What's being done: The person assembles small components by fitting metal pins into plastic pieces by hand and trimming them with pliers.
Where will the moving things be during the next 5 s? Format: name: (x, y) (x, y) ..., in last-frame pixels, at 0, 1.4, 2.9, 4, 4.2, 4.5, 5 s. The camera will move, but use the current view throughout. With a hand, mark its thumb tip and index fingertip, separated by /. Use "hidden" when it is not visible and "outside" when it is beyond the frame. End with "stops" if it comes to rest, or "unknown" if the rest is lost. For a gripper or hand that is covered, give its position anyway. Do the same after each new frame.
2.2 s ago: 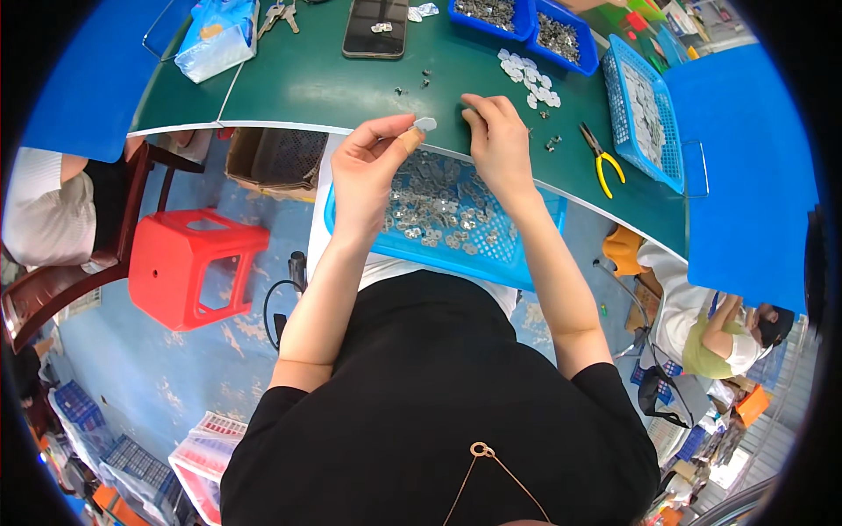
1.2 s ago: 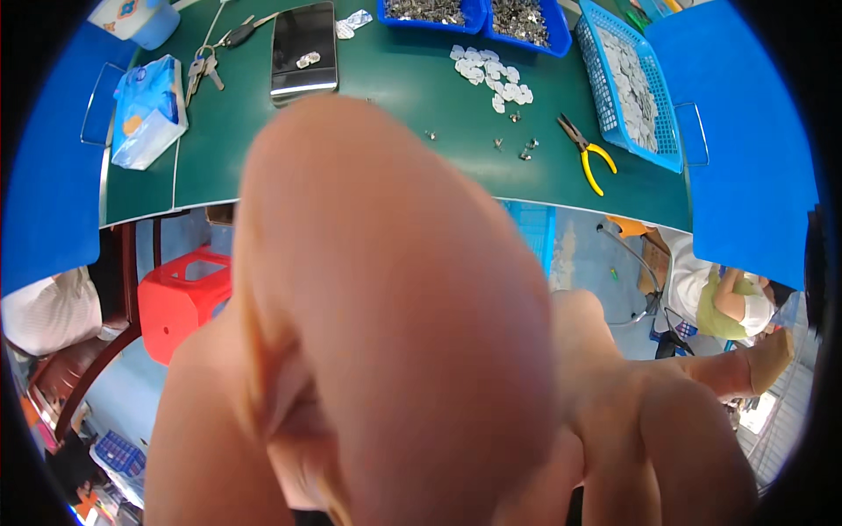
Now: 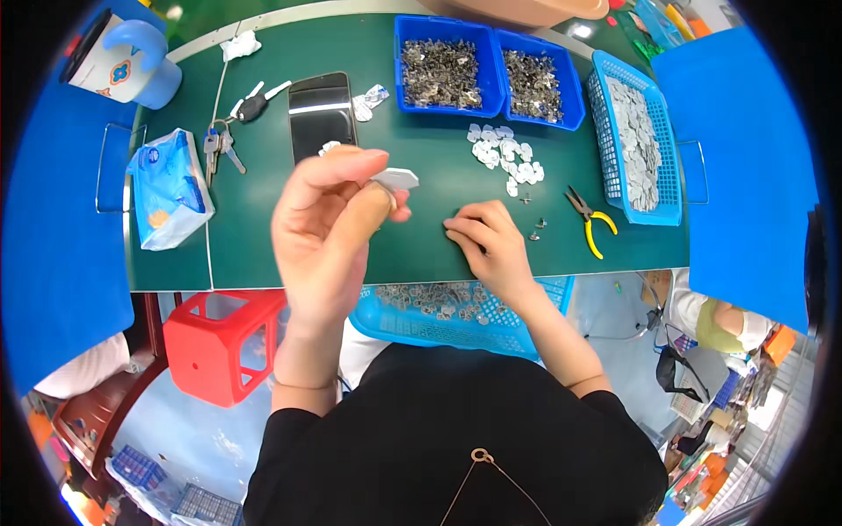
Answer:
small white plastic piece: (396, 179) (448, 223) (458, 211) (444, 230) (448, 231) (450, 229) (436, 223)
small metal pin clip: (447, 226) (466, 230) (449, 225) (433, 233) (436, 235) (438, 233) (425, 227)
small metal pin clip: hidden hidden hidden hidden (490, 185) (490, 185) (478, 200)
left hand: (377, 198)/(374, 159) (436, 245)/(437, 213) (443, 241)/(441, 209) (434, 246)/(429, 216) (440, 250)/(435, 219) (444, 248)/(437, 217) (429, 241)/(424, 213)
right hand: (456, 235)/(452, 220) (474, 235)/(469, 220) (455, 231)/(462, 220) (514, 232)/(517, 224) (509, 229)/(515, 227) (498, 203)/(500, 190) (491, 180)/(488, 175)

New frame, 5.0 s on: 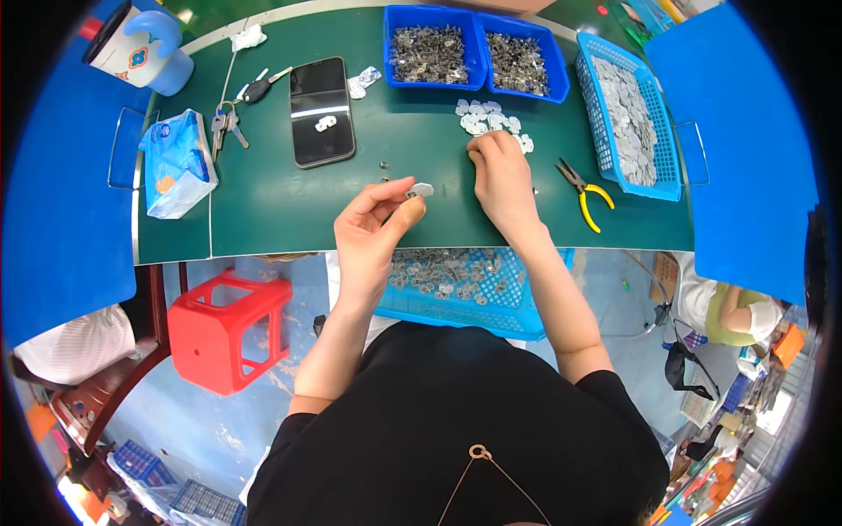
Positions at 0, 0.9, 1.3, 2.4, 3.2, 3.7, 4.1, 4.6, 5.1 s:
yellow-handled pliers: (583, 191) (583, 191) (583, 191) (583, 191) (583, 191) (583, 191) (590, 191) (504, 231) (497, 232)
small white plastic piece: (421, 189) (431, 190) (434, 196) (433, 190) (429, 192) (403, 193) (404, 212) (435, 229) (431, 228)
small metal pin clip: (462, 167) (436, 194) (437, 200) (434, 196) (431, 196) (408, 198) (409, 219) hidden hidden
left hand: (414, 207)/(409, 181) (427, 212)/(424, 188) (431, 216)/(428, 194) (430, 207)/(424, 200) (428, 209)/(421, 196) (398, 206)/(387, 193) (399, 228)/(387, 216) (426, 241)/(420, 233) (424, 242)/(421, 233)
right hand: (479, 154)/(475, 149) (445, 190)/(450, 161) (446, 193)/(445, 161) (451, 199)/(454, 177) (446, 194)/(448, 172) (576, 197)/(595, 180) (593, 198)/(600, 185) (515, 241)/(516, 207) (510, 236)/(507, 207)

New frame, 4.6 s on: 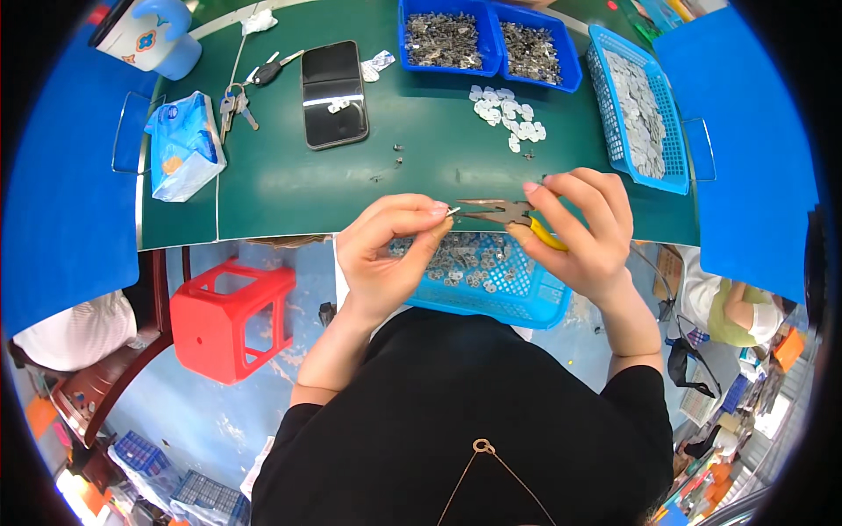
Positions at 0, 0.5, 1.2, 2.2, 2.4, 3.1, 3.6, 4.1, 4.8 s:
yellow-handled pliers: (521, 214) (516, 213) (512, 215) (525, 221) (526, 219) (510, 222) (507, 224) (586, 161) (591, 175)
small white plastic piece: (451, 210) (448, 210) (445, 211) (446, 218) (444, 215) (440, 215) (441, 215) (470, 251) hidden
left hand: (442, 223)/(437, 213) (440, 224)/(437, 214) (439, 226)/(437, 214) (440, 234)/(428, 214) (440, 234)/(429, 217) (439, 232)/(432, 212) (439, 228)/(437, 214) (470, 259)/(464, 244) (423, 318)/(409, 310)
right hand: (530, 226)/(534, 190) (527, 220)/(527, 188) (528, 218)/(525, 187) (538, 235)/(540, 202) (535, 233)/(539, 195) (528, 230)/(528, 196) (526, 234)/(529, 205) (586, 172)/(595, 161) (486, 119)/(511, 90)

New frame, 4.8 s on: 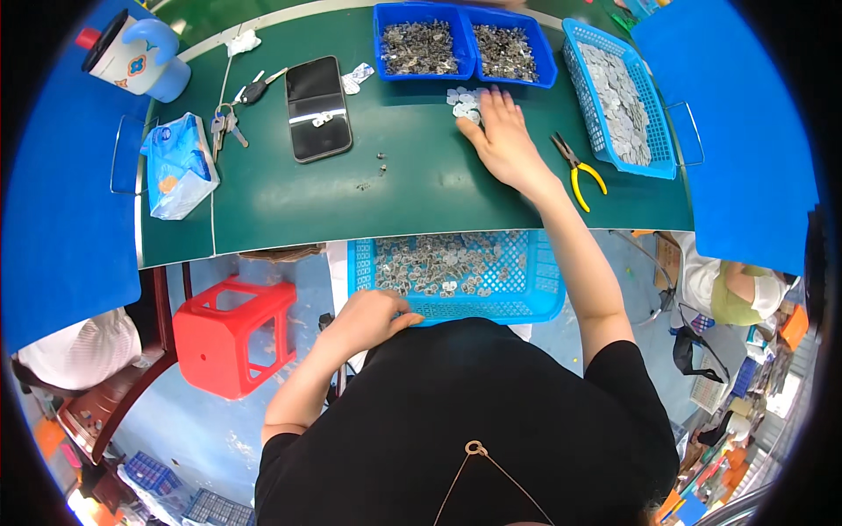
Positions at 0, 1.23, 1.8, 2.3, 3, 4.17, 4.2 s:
small white plastic piece: hidden (414, 153) (305, 200) (343, 185) (360, 177) (423, 197) (423, 198)
small metal pin clip: (360, 187) (360, 187) (360, 187) (344, 193) hidden (414, 197) (414, 198)
pile of white plastic pieces: (482, 113) (425, 136) (447, 149) stops
left hand: (418, 321)/(405, 314) (414, 226)/(414, 214) (297, 207)/(292, 195) (336, 201)/(328, 185) (350, 202)/(344, 184) (413, 207)/(404, 185) (413, 206)/(405, 186)
right hand: (465, 121)/(490, 91) (427, 155)/(425, 149) (372, 189)/(366, 177) (362, 197)/(358, 187) (370, 198)/(356, 184) (520, 197)/(525, 185) (523, 195)/(528, 185)

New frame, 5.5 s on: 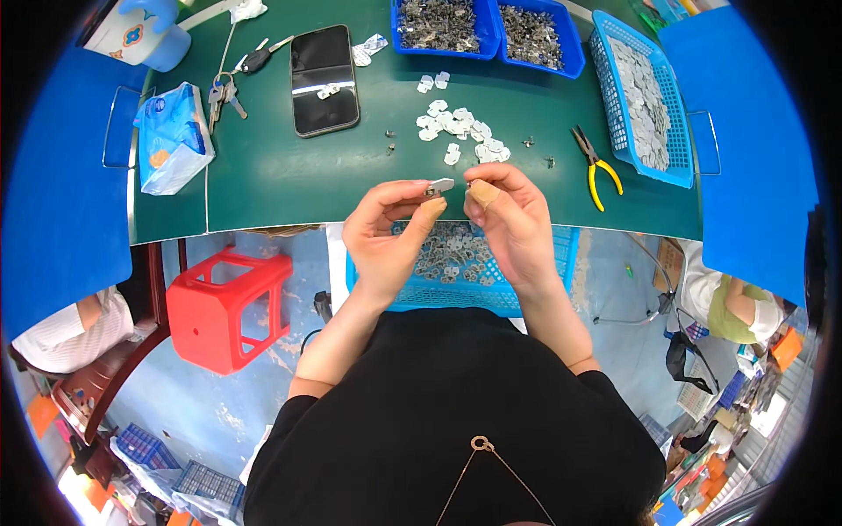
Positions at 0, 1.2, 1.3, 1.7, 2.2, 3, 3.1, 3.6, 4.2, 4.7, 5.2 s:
yellow-handled pliers: (593, 163) (593, 163) (593, 163) (593, 163) (593, 163) (605, 161) (605, 165) (514, 224) (513, 231) (515, 231) (508, 231)
small white plastic piece: (442, 184) (441, 183) (441, 183) (438, 185) (426, 193) (422, 195) (425, 199) (441, 220) (448, 227) (439, 226) (441, 225)
small metal pin clip: (468, 184) (453, 186) (451, 186) (443, 190) (439, 195) (432, 203) (433, 208) hidden hidden hidden hidden
left hand: (434, 207)/(420, 185) (442, 207)/(426, 195) (443, 207)/(426, 195) (437, 207)/(420, 198) (428, 207)/(408, 204) (420, 208)/(400, 207) (423, 212)/(403, 212) (438, 227)/(421, 232) (440, 232)/(432, 235) (439, 245)/(427, 232) (437, 243)/(426, 227)
right hand: (482, 185)/(469, 169) (458, 195)/(464, 183) (456, 197)/(465, 184) (453, 196)/(454, 182) (450, 210)/(437, 187) (602, 172)/(610, 161) (596, 180)/(604, 166) (528, 231)/(527, 198) (534, 235)/(532, 206) (532, 238)/(527, 202) (529, 237)/(522, 205)

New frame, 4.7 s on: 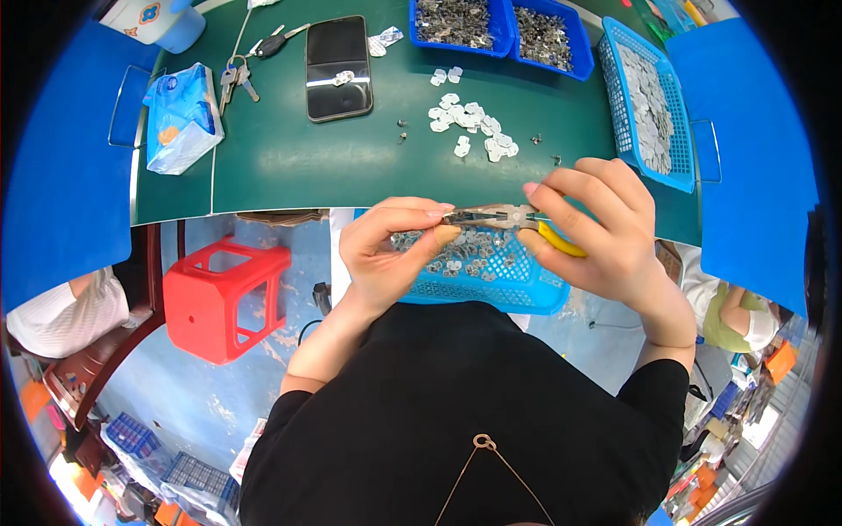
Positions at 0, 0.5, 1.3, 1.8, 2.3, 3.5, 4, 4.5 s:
left hand: (449, 233)/(438, 218) (447, 230)/(438, 214) (447, 230)/(441, 213) (448, 229)/(443, 215) (446, 225)/(446, 212) (447, 225)/(436, 201) stops

